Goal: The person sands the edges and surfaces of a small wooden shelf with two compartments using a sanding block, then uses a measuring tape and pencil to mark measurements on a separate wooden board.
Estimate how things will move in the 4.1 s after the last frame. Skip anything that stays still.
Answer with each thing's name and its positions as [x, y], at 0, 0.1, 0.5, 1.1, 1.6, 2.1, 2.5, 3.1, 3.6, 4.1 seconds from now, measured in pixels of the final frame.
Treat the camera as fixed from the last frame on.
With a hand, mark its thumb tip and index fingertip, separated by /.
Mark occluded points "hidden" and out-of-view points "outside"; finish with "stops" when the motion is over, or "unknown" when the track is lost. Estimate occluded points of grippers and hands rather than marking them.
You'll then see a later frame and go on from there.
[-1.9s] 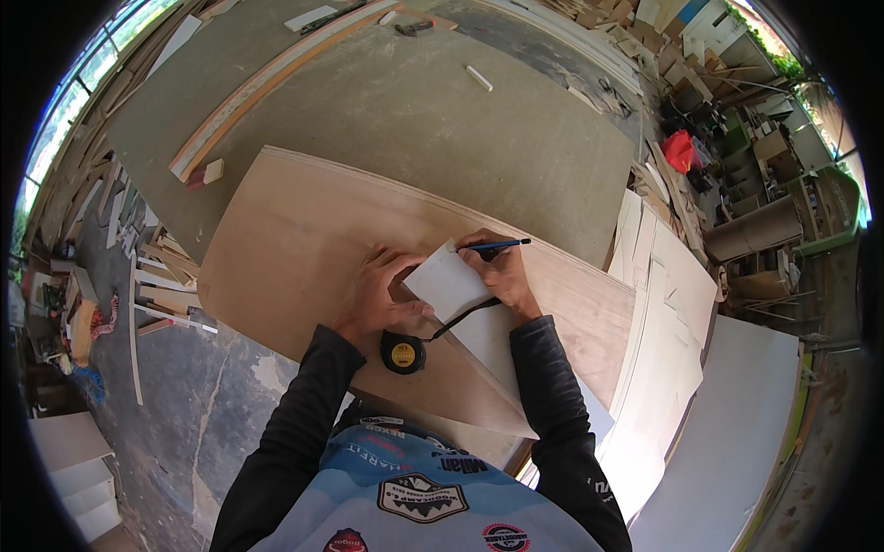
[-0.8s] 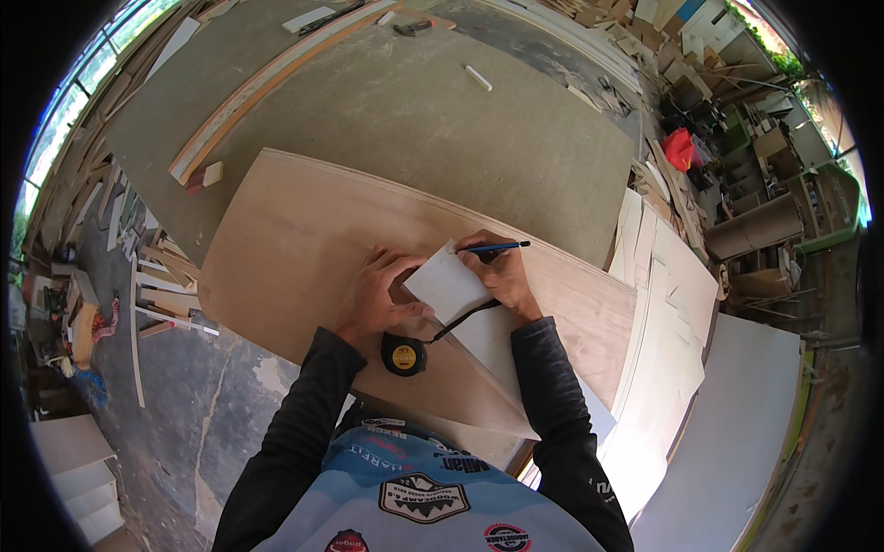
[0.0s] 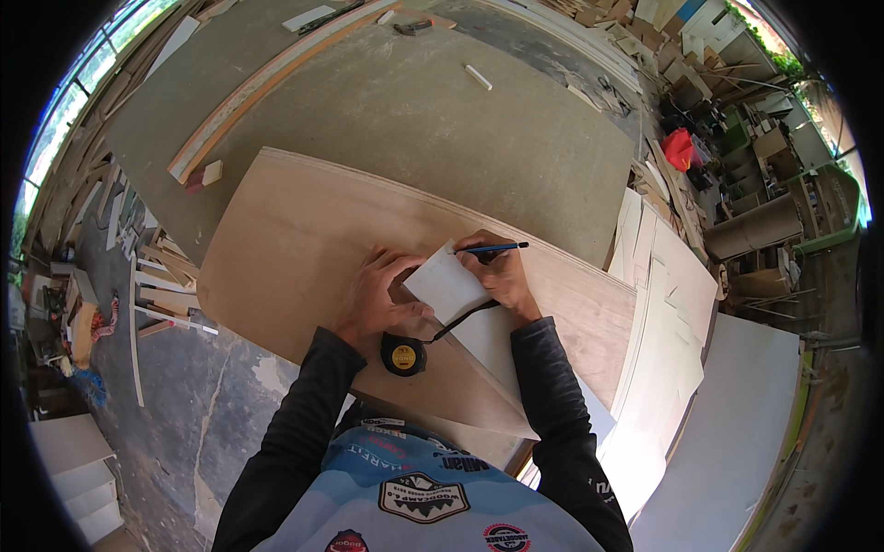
blue pencil: [493, 248] [492, 249] [493, 249] [496, 246] [517, 242] [505, 270] [495, 283] [493, 425] [459, 461] hidden
black and yellow tape measure: [403, 356] [403, 356] [403, 356] [403, 356] [403, 356] [403, 356] [401, 354] [381, 381] [396, 456] [320, 357]
left hand: [435, 315]/[422, 262] [435, 316]/[421, 261] [435, 315]/[421, 262] [435, 315]/[421, 261] [434, 314]/[422, 260] [425, 298]/[422, 257] [418, 372]/[412, 318] [400, 405]/[386, 356] [398, 462]/[405, 438] [316, 346]/[327, 306]
right hand: [460, 257]/[459, 249] [460, 258]/[458, 250] [460, 258]/[459, 251] [463, 255]/[462, 248] [482, 240]/[479, 238] [468, 267]/[465, 264] [464, 284]/[460, 280] [479, 408]/[462, 388] [442, 450]/[450, 437] [562, 385]/[568, 384]

